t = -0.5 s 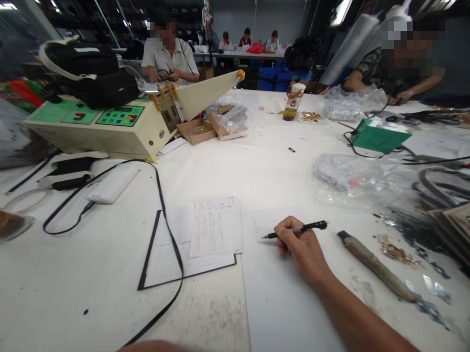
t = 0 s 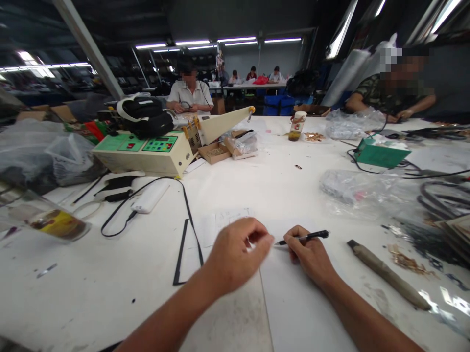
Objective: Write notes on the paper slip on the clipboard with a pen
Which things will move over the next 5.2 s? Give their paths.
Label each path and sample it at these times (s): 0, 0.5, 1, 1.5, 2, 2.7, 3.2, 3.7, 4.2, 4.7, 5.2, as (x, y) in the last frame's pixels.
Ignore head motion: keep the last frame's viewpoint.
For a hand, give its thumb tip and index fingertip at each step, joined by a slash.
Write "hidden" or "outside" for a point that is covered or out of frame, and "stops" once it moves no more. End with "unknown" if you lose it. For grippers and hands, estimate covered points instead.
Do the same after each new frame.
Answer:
black pen: (303, 239) (297, 230) (257, 219) (254, 222) (254, 224) (257, 223) (253, 238) (261, 245) (255, 232) (250, 223) (250, 222)
left hand: (270, 238)/(268, 245) (241, 252)/(241, 225) (236, 251)/(235, 224) (236, 252)/(234, 223) (237, 252)/(235, 223) (230, 247)/(234, 224) stops
right hand: (286, 234)/(289, 245) (280, 226)/(286, 237) (241, 214)/(245, 217) (238, 219)/(241, 225) (238, 220)/(240, 225) (240, 219)/(243, 225) (233, 236)/(236, 243) (241, 239)/(244, 246) (237, 228)/(241, 234) (234, 221)/(237, 227) (235, 220)/(238, 226)

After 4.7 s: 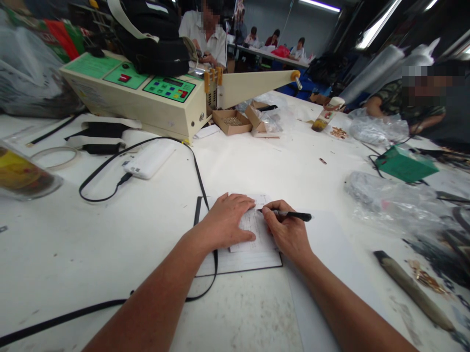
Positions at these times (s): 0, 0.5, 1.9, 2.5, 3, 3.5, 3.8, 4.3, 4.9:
black pen: (285, 214) (285, 214) (292, 225) (301, 243) (302, 249) (300, 249) (295, 252) (293, 255) (293, 255)
right hand: (265, 208)/(265, 215) (266, 208)/(266, 215) (269, 221)/(273, 231) (275, 237)/(279, 248) (275, 241)/(279, 253) (273, 243)/(277, 254) (270, 245)/(272, 255) (266, 247)/(267, 255) (267, 247)/(267, 254)

